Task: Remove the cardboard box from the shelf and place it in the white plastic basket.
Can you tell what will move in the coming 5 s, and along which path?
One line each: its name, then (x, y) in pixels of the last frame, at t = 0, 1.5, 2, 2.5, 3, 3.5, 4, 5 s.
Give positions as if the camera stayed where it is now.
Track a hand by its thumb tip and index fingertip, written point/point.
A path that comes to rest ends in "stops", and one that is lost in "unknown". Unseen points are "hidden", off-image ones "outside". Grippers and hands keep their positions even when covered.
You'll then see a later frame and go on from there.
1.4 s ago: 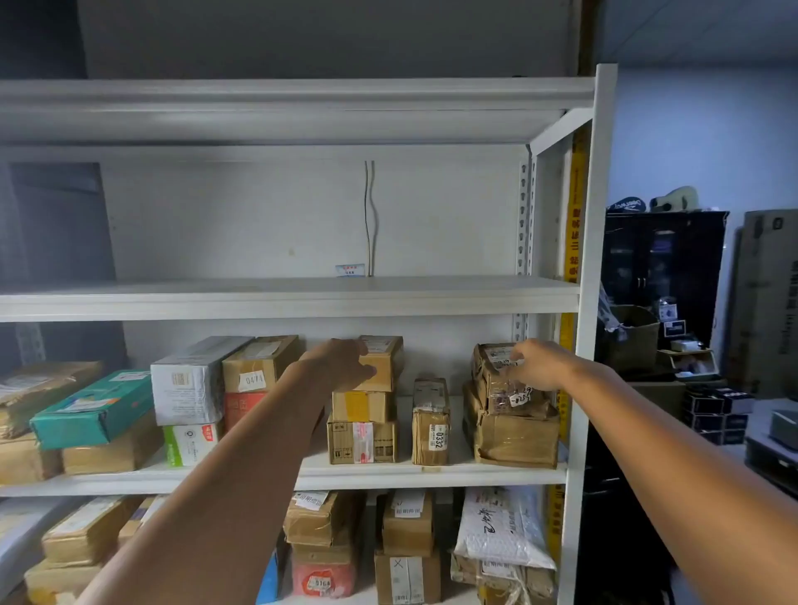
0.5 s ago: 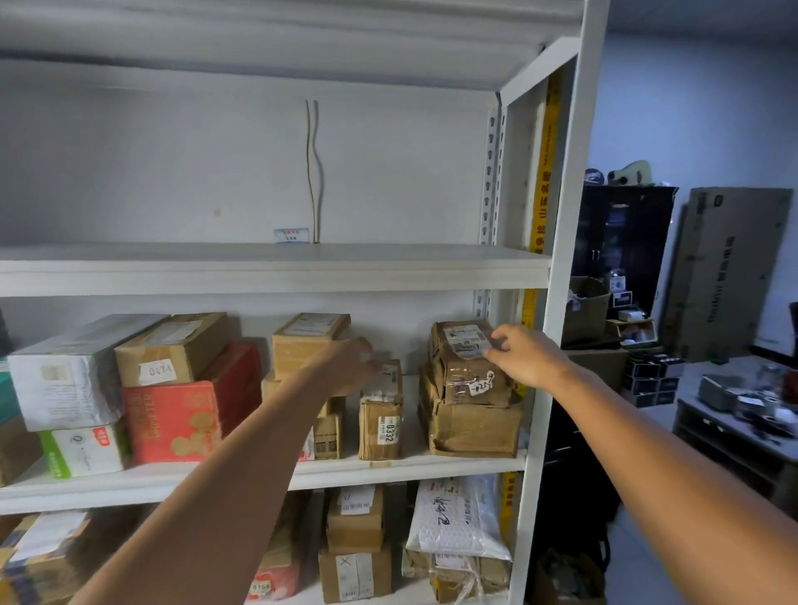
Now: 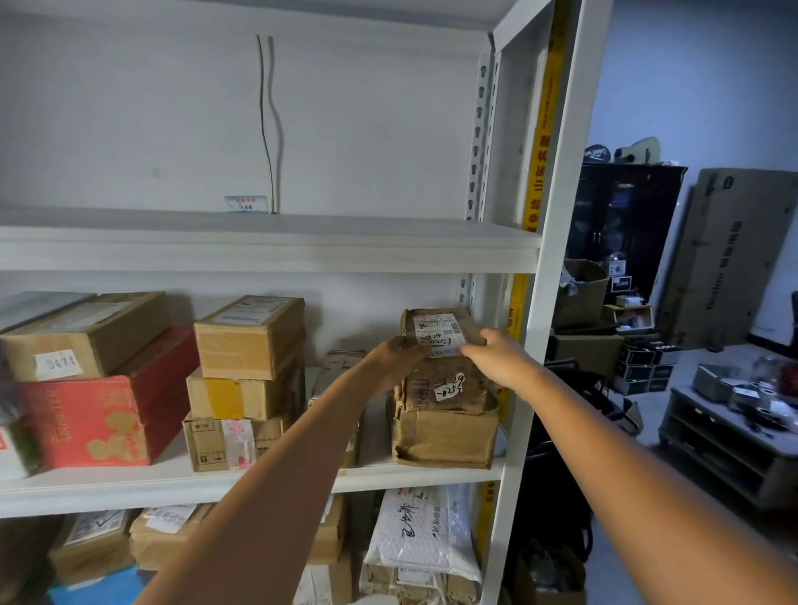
brown cardboard box with handwritten label and purple stamp: (443, 359) outside outside hidden hidden hidden hidden hidden
left hand: (427, 343)/(421, 349) outside unknown
right hand: (455, 343)/(461, 351) outside outside unknown

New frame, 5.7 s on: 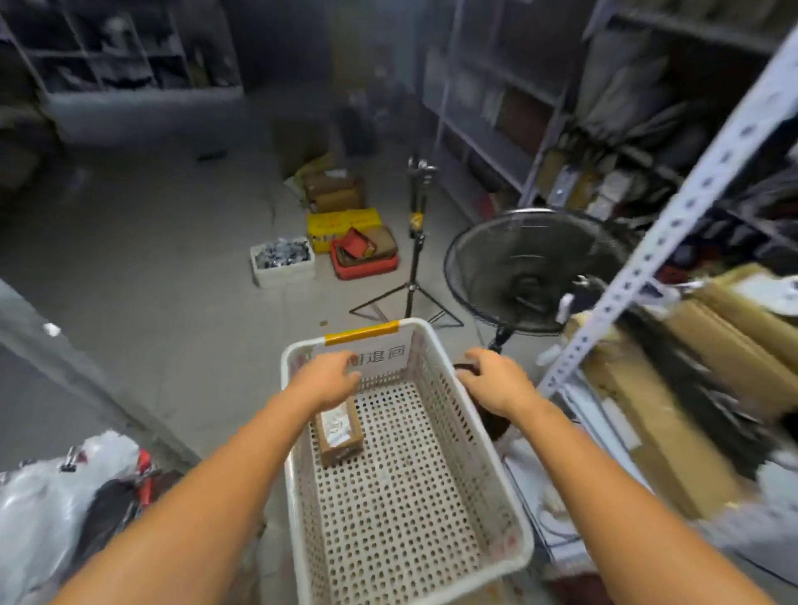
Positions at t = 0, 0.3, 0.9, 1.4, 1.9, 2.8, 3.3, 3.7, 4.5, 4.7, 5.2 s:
left hand: (359, 372)/(357, 356) (450, 415)/(442, 383) outside unknown
right hand: (456, 369)/(465, 354) (595, 437)/(595, 401) unknown

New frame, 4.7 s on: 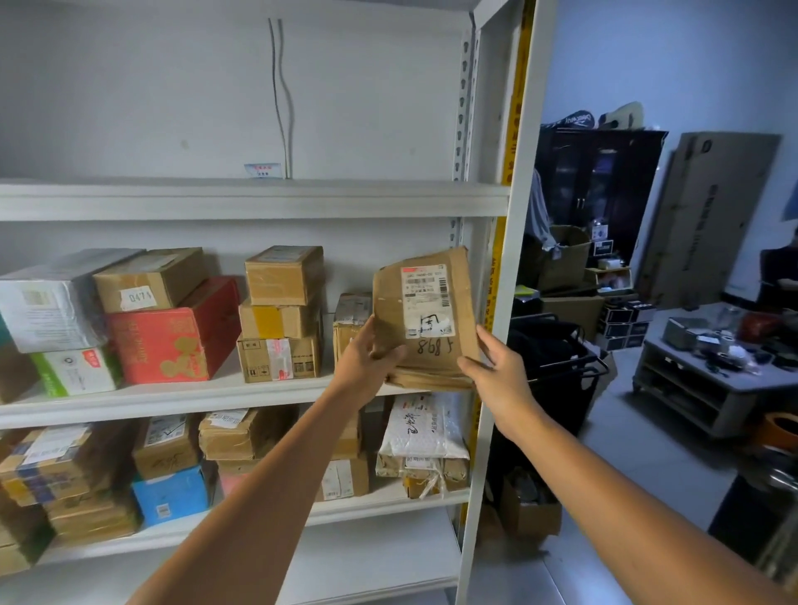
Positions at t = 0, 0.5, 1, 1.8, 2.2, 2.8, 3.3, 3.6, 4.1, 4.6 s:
large crumpled cardboard box: (424, 317) (437, 311) (438, 329) (446, 330) (446, 333) (446, 333) (446, 333) (446, 333) (446, 333) hidden
narrow cardboard box with white label: (352, 322) (352, 322) (352, 322) (352, 322) (352, 322) (352, 329) (354, 337) (361, 379) (250, 479) outside
left hand: (407, 350)/(391, 312) (406, 357)/(404, 332) (419, 342)/(402, 306) (430, 325)/(426, 316) (356, 353)/(349, 342) (350, 339)/(341, 328) (345, 336)/(340, 325) (350, 381)/(344, 363) (237, 495)/(229, 473) outside
right hand: (456, 362)/(469, 322) (454, 360)/(477, 317) (467, 358)/(471, 327) (475, 324)/(475, 326) (441, 316)/(442, 304) (362, 312)/(368, 312) (366, 328)/(363, 318) (376, 385)/(381, 361) (268, 488)/(268, 450) outside

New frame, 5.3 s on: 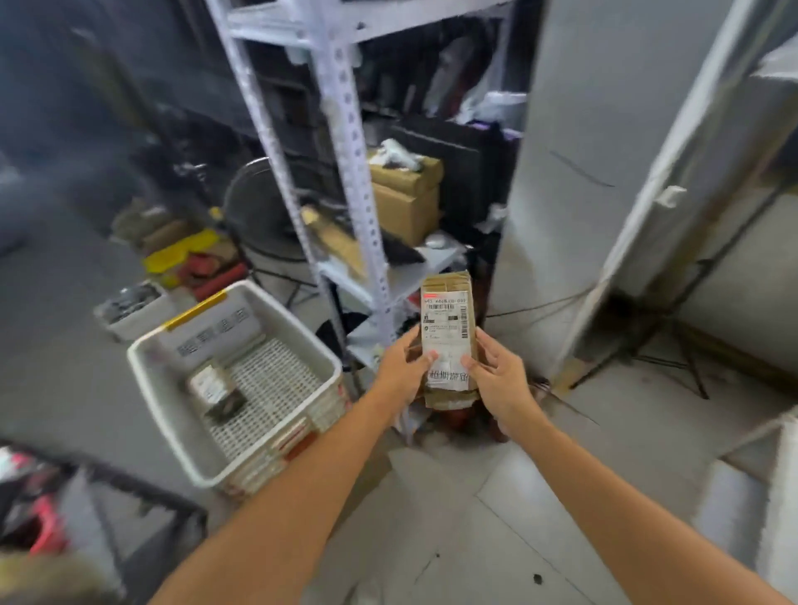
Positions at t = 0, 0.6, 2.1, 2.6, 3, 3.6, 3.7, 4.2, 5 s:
narrow cardboard box with white label: (448, 339) (242, 343) (235, 359) (227, 355) stops
left hand: (435, 354)/(435, 327) (235, 358)/(220, 337) (231, 369)/(225, 359) (193, 351)/(192, 347) (172, 296)/(173, 291) (307, 249)/(314, 234) (379, 232)/(384, 216) outside unknown
right hand: (461, 359)/(461, 324) (252, 348)/(245, 325) (242, 360)/(236, 351) (234, 327)/(237, 321) (227, 273)/(239, 264) (408, 245)/(415, 232) (498, 239)/(507, 224) outside unknown

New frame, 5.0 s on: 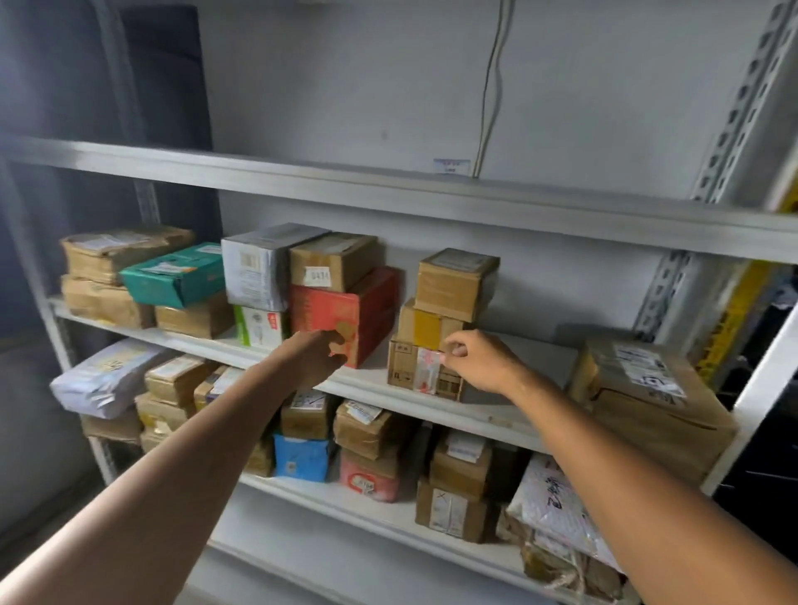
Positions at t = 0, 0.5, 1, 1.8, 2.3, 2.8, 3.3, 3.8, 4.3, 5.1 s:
small neat cardboard box with white label: (456, 282) (448, 280) (450, 272) (174, 420) outside hidden hidden hidden hidden hidden
left hand: (344, 355)/(343, 340) (421, 291)/(419, 271) (421, 298)/(424, 283) (77, 486)/(81, 468) outside unknown
right hand: (436, 357)/(439, 348) (486, 258)/(491, 272) (472, 265)/(472, 261) (207, 413)/(217, 376) outside unknown

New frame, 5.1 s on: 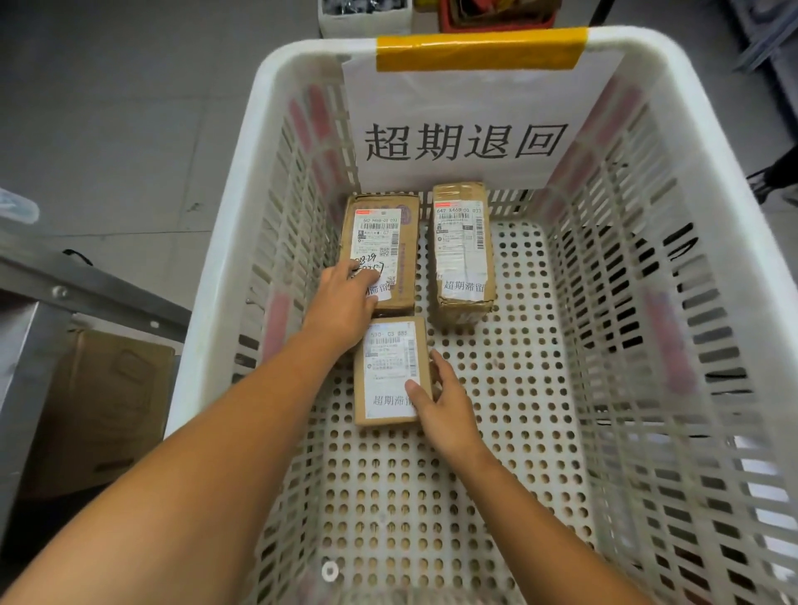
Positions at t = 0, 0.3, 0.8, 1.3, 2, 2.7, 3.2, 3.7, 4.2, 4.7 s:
left hand: (372, 291)/(374, 268) (373, 298)/(372, 277) (364, 192)/(373, 154) unknown
right hand: (410, 383)/(429, 348) (421, 375)/(438, 349) (775, 315)/(752, 284) unknown

